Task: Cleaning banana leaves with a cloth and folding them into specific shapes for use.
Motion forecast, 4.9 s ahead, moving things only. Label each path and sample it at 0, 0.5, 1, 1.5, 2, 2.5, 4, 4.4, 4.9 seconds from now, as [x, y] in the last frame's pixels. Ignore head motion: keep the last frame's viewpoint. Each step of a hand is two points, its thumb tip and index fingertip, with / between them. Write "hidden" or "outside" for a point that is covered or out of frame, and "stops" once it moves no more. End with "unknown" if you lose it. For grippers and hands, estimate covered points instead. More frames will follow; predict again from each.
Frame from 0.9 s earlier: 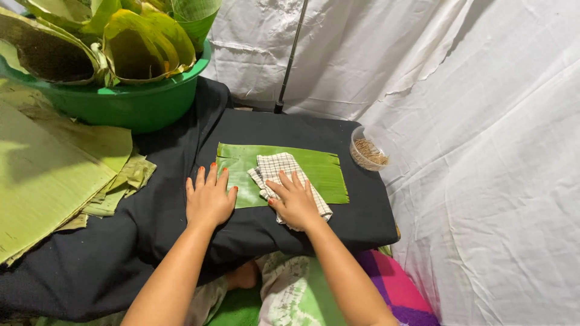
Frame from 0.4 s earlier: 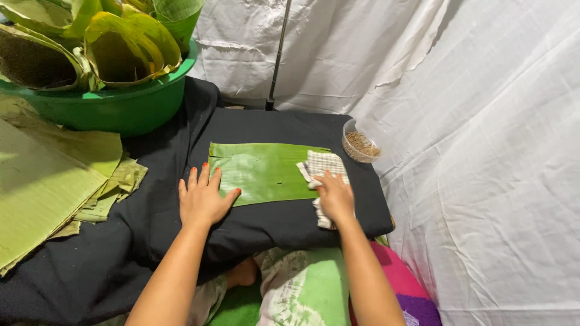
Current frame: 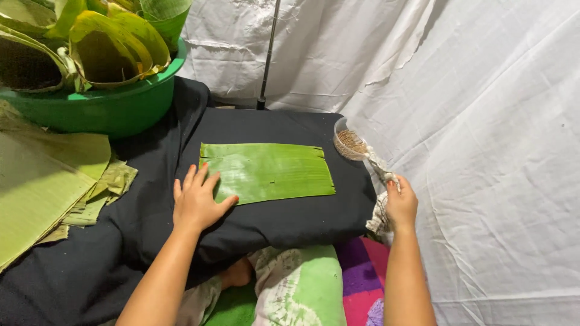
white checkered cloth: [382, 192] [365, 195] stops
rectangular banana leaf piece: [267, 172] [267, 172] [265, 168] [270, 164] [267, 170] [260, 175] [264, 172] [256, 161] [270, 165]
left hand: [235, 198]/[218, 175] [235, 201]/[235, 193] [219, 192]/[229, 189] [194, 163]/[203, 159] [198, 143]/[203, 139] [199, 150]/[203, 147] [240, 182]/[222, 177] [219, 173]/[210, 159] [234, 176]/[246, 146]
right hand: [389, 184]/[389, 177] [337, 194]/[337, 186] [331, 191]/[324, 185] [345, 171]/[343, 167] [333, 150]/[332, 144] [318, 159]/[317, 152] [316, 169]/[311, 166] [315, 175]/[305, 169] [318, 175]/[306, 171]

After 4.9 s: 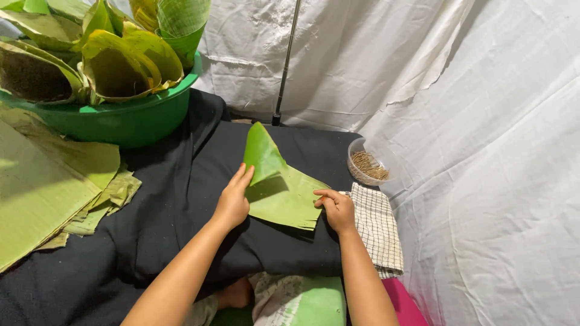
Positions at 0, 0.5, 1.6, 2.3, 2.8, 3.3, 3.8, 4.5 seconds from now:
rectangular banana leaf piece: [275, 187] [284, 194] [283, 195] [285, 195] [288, 189] [282, 175] [276, 168] [273, 167]
left hand: [238, 196]/[252, 166] [238, 196]/[263, 171] [254, 196]/[271, 182] [273, 238]/[284, 201] [270, 220]/[282, 202] [248, 194]/[261, 184] [245, 168]/[249, 166] [244, 167]/[245, 169]
right hand: [326, 201]/[313, 195] [328, 168]/[323, 155] [301, 172]/[293, 173] [296, 182]/[296, 177] [296, 184]/[297, 178] [335, 157]/[298, 175] [296, 186]/[299, 181] [291, 186]/[293, 183]

